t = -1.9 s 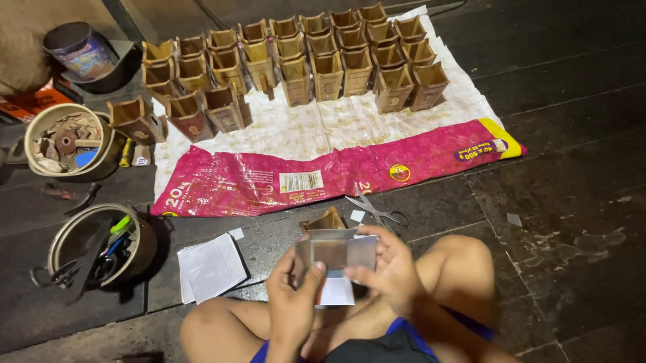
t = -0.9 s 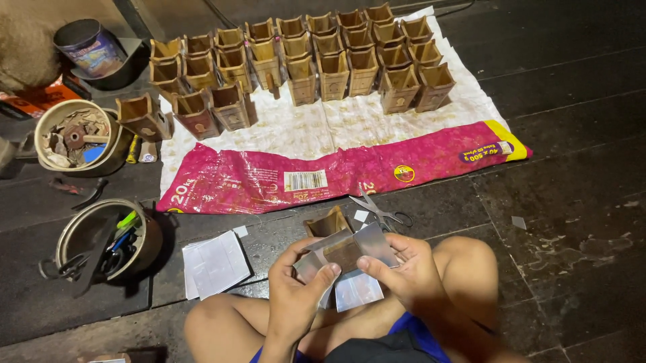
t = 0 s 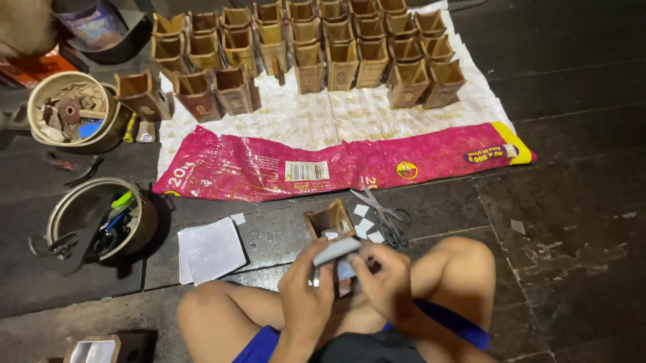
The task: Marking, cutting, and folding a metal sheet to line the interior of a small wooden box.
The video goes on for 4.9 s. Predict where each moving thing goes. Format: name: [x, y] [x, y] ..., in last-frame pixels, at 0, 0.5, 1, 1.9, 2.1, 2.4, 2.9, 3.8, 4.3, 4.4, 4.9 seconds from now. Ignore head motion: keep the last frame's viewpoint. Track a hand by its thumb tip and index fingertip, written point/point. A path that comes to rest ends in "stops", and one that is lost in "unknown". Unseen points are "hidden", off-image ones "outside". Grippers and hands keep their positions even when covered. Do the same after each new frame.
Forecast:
thin silver metal sheet: [336, 258] [334, 275] [337, 289] [334, 289] [328, 286] [330, 283] [316, 276] [314, 269] [347, 278] [347, 276] [340, 281]
left hand: [328, 267]/[324, 243] [322, 289]/[320, 253] [334, 295]/[329, 266] [334, 287]/[329, 270] [328, 278]/[323, 264] [325, 274]/[323, 263] [315, 289]/[306, 255] [305, 273]/[287, 255] [340, 292]/[334, 275] [337, 290]/[332, 272] [329, 288]/[329, 272]
right hand: [354, 261]/[356, 254] [361, 284]/[357, 268] [347, 290]/[356, 290] [348, 297]/[339, 292] [343, 294]/[335, 289] [344, 292]/[337, 289] [335, 294]/[329, 288] [357, 314]/[356, 275] [360, 285]/[355, 260] [359, 286]/[353, 260] [352, 286]/[345, 267]

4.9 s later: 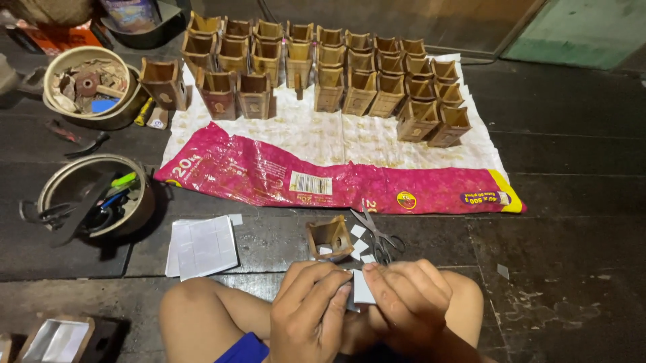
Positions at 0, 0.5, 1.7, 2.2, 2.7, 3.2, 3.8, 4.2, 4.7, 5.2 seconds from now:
thin silver metal sheet: [359, 286] [349, 277] [356, 283] [358, 294] [352, 288] [348, 283] [357, 277] [379, 278] [374, 283] [363, 283]
left hand: [347, 292]/[351, 276] [342, 285]/[344, 272] [348, 298]/[351, 266] [360, 288]/[357, 286] [354, 286]/[350, 277] [345, 284]/[344, 274] [332, 278]/[319, 275] [368, 295]/[372, 282] [366, 297]/[366, 277] [359, 291]/[357, 278]
right hand: [368, 293]/[366, 273] [359, 283]/[354, 263] [357, 295]/[364, 271] [364, 305]/[366, 292] [360, 307]/[357, 294] [355, 310]/[352, 296] [381, 308]/[413, 275] [379, 272]/[385, 263] [375, 299]/[386, 270] [365, 294]/[370, 270]

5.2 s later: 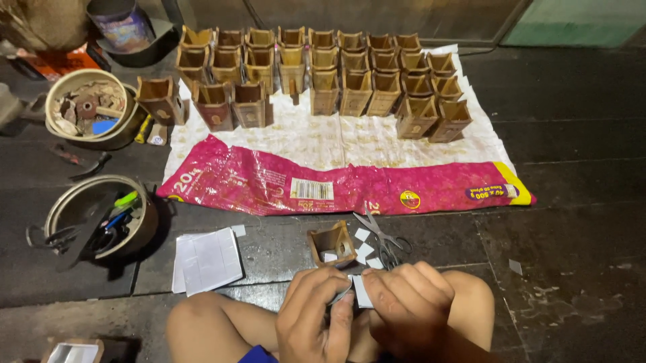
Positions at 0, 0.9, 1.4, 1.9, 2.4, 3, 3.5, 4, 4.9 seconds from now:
thin silver metal sheet: [356, 290] [349, 284] [345, 280] [359, 292] [356, 298] [338, 297] [333, 293] [337, 291] [331, 287]
left hand: [352, 299]/[350, 286] [345, 301]/[344, 292] [332, 301]/[337, 293] [362, 309]/[351, 273] [345, 291]/[340, 295] [336, 287]/[330, 286] [334, 290]/[325, 278] [330, 282]/[327, 281] [313, 293]/[298, 279]
right hand: [359, 301]/[362, 277] [360, 291]/[351, 271] [357, 292]/[352, 270] [362, 317]/[369, 292] [363, 312]/[363, 302] [348, 308]/[342, 304] [346, 309]/[342, 300] [343, 320]/[342, 314] [356, 305]/[361, 263]

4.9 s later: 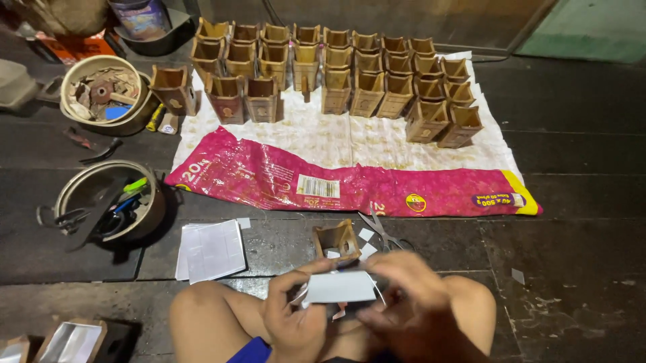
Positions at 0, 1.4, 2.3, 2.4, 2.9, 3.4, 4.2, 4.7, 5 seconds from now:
thin silver metal sheet: [340, 287] [341, 269] [337, 273] [338, 273] [332, 263] [342, 283] [341, 288] [337, 292] [336, 293]
left hand: [321, 293]/[308, 278] [334, 268]/[334, 255] [335, 275]/[336, 263] [335, 274]/[334, 262] [328, 275]/[330, 266] [333, 296]/[334, 273] [347, 296]/[338, 281] [338, 294]/[332, 280] [337, 290]/[332, 279]
right hand: [365, 307]/[372, 265] [349, 265]/[348, 249] [342, 271]/[341, 254] [340, 270]/[340, 254] [339, 267]/[334, 252] [342, 287]/[345, 273] [349, 304]/[344, 291] [347, 307]/[343, 295] [346, 310]/[343, 297]

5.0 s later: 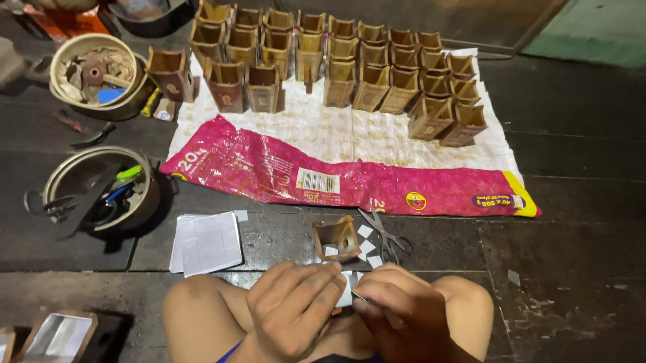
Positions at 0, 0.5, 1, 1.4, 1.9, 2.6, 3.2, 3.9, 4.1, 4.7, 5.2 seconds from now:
thin silver metal sheet: [347, 288] [343, 286] [326, 271] [340, 282] [366, 286] [355, 279] [348, 281] [345, 285] [340, 280] [345, 286] [340, 307]
left hand: [348, 286]/[344, 274] [342, 285]/[340, 270] [320, 281]/[310, 267] [330, 282]/[308, 271] [364, 301]/[362, 281] [349, 284]/[351, 273] [345, 290]/[342, 279] [345, 296]/[341, 286] [346, 296]/[342, 285] [340, 296]/[341, 291] [312, 308]/[320, 285]
right hand: [355, 306]/[354, 293] [351, 305]/[348, 298] [360, 317]/[356, 315] [364, 284]/[367, 263] [384, 296]/[379, 277] [363, 281]/[358, 268] [352, 279]/[349, 273] [351, 286]/[347, 275] [356, 286]/[348, 278] [351, 295]/[349, 281] [358, 284]/[353, 284]

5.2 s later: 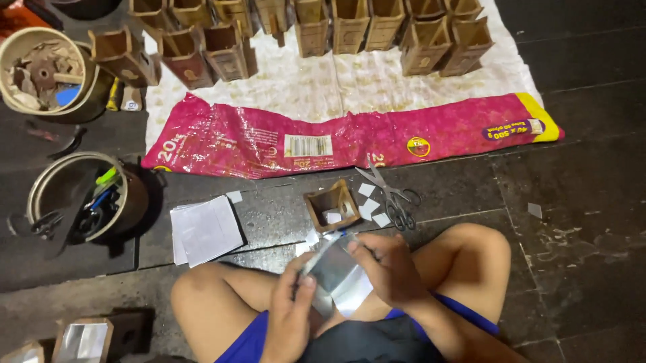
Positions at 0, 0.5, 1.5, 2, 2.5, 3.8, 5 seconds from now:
thin silver metal sheet: [337, 274] [332, 266] [412, 205] [324, 210] [316, 210] [321, 211] [321, 215]
small wooden box: [332, 207] [332, 207] [332, 207] [313, 217] [297, 218] [304, 216] [306, 220]
left hand: [307, 279]/[314, 254] [292, 254]/[310, 257] [326, 236]/[310, 183] [308, 245]/[297, 190] [316, 235]/[299, 226] [301, 207]/[300, 195] [312, 226]/[300, 196]
right hand: [353, 248]/[349, 248] [366, 267]/[362, 232] [406, 241]/[427, 188] [338, 241]/[328, 183] [330, 234]/[311, 193] [335, 232]/[313, 196] [338, 235]/[316, 199]

